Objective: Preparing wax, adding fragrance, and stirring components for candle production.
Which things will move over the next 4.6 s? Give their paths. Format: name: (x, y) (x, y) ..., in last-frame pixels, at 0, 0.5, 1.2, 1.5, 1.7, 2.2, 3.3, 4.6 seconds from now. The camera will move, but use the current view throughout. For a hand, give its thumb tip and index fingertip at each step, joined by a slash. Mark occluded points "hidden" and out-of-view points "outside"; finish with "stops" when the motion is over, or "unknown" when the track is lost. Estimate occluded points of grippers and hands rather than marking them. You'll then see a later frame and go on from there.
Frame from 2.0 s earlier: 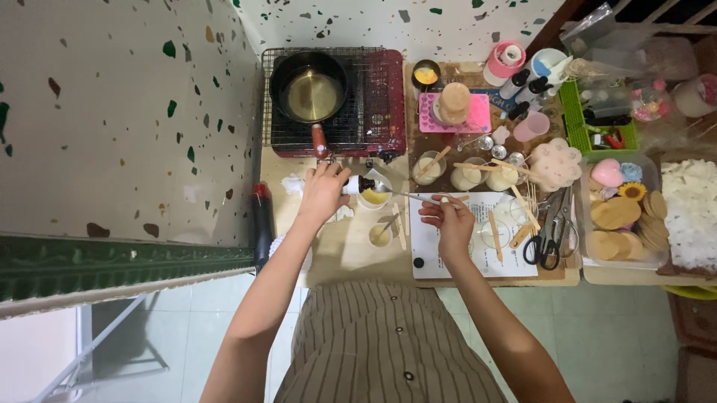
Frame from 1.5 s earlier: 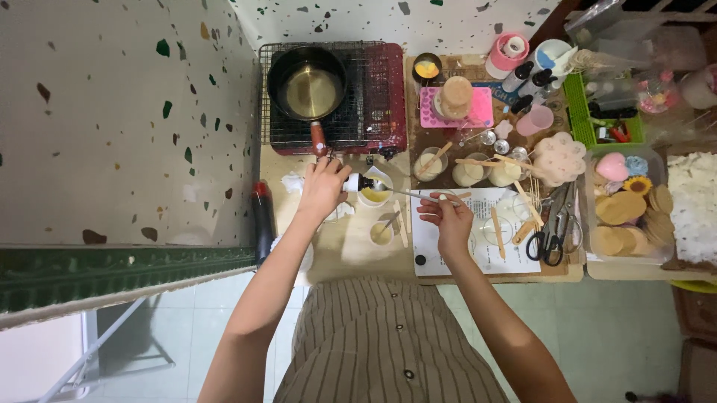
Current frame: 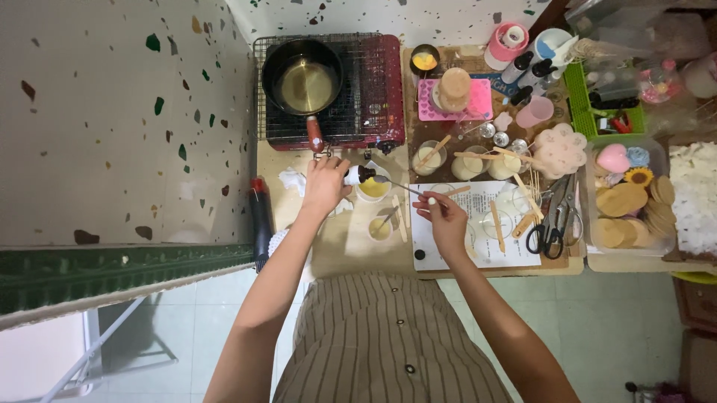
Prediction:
long metal spoon: (406, 188) (402, 196) (408, 186) (410, 187) (410, 187) (411, 187) (402, 239) (401, 188)
right hand: (431, 199)/(424, 194) (425, 222)/(417, 212) (446, 191)/(437, 190) (448, 191)/(437, 190) (447, 192)/(436, 190) (451, 193)/(440, 191) (426, 262)/(422, 251) (426, 189)/(421, 189)

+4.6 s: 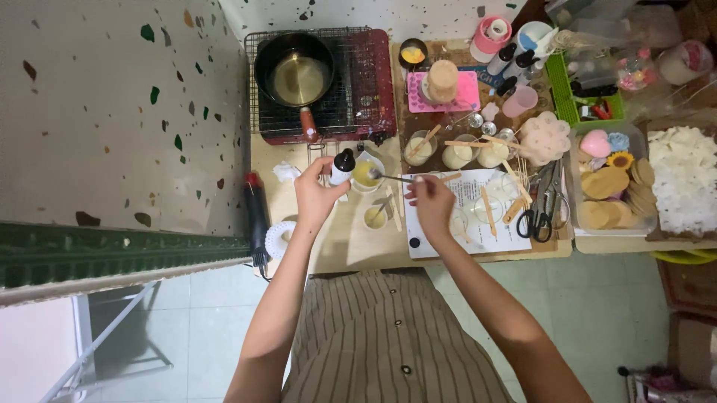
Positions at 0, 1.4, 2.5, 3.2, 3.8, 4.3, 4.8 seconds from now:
white bottle with black cap: (342, 168) (460, 188) (509, 51) hidden hidden hidden hidden
long metal spoon: (394, 178) (388, 160) (388, 160) (388, 160) (377, 160) (375, 165) (371, 166)
left hand: (347, 181)/(336, 161) (457, 209)/(457, 180) (487, 72)/(480, 56) (347, 223)/(348, 220) (366, 187)/(355, 165) (358, 184)/(357, 161) (359, 178)/(357, 166)
right hand: (419, 179)/(414, 179) (483, 165)/(486, 164) (505, 59)/(509, 48) (469, 79)/(469, 76) (380, 160)/(378, 155) (380, 163)/(374, 159) (376, 164)/(375, 163)

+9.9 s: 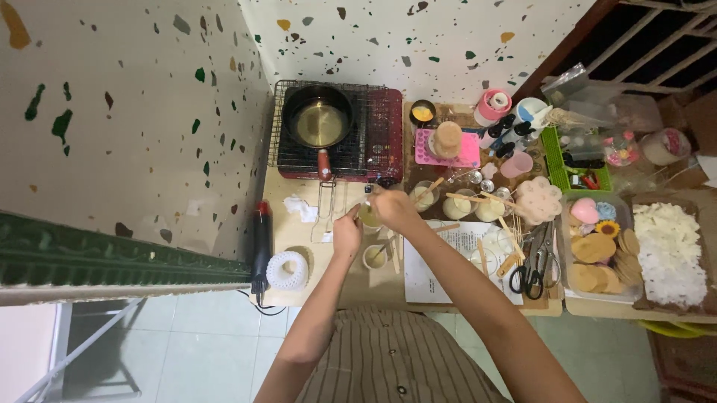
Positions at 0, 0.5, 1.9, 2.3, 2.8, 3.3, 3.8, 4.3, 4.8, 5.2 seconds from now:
long metal spoon: (370, 201) (386, 211) stops
left hand: (358, 218)/(359, 203) (367, 253)/(364, 238) (373, 267)/(371, 242) stops
right hand: (370, 202)/(370, 202) (393, 238)/(394, 234) (379, 255)/(373, 249) (379, 256)/(375, 252) (377, 257)/(375, 253) (372, 257)/(373, 253) (377, 256)/(378, 253) (375, 257)/(377, 253) (375, 256)/(375, 253) (374, 257)/(371, 250)

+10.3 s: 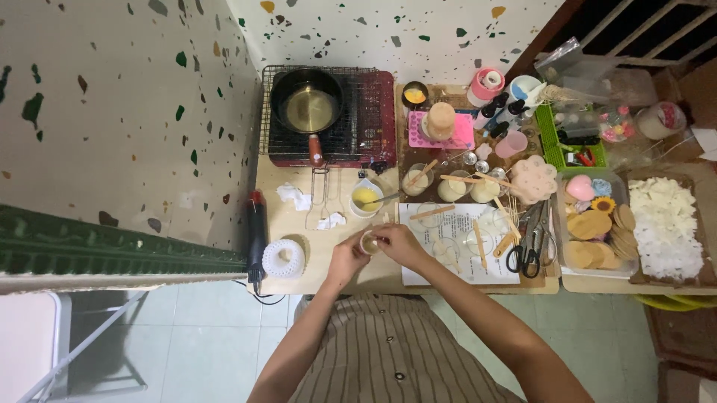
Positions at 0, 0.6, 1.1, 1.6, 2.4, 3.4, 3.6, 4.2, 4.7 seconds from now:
right hand: (377, 242)/(369, 232) (375, 246)/(378, 244) (375, 248)/(377, 245) (373, 249)/(377, 246) (374, 250)/(377, 247) (378, 251)/(380, 246) (378, 249)/(377, 245) (377, 248)/(381, 248) (376, 248)/(380, 250)

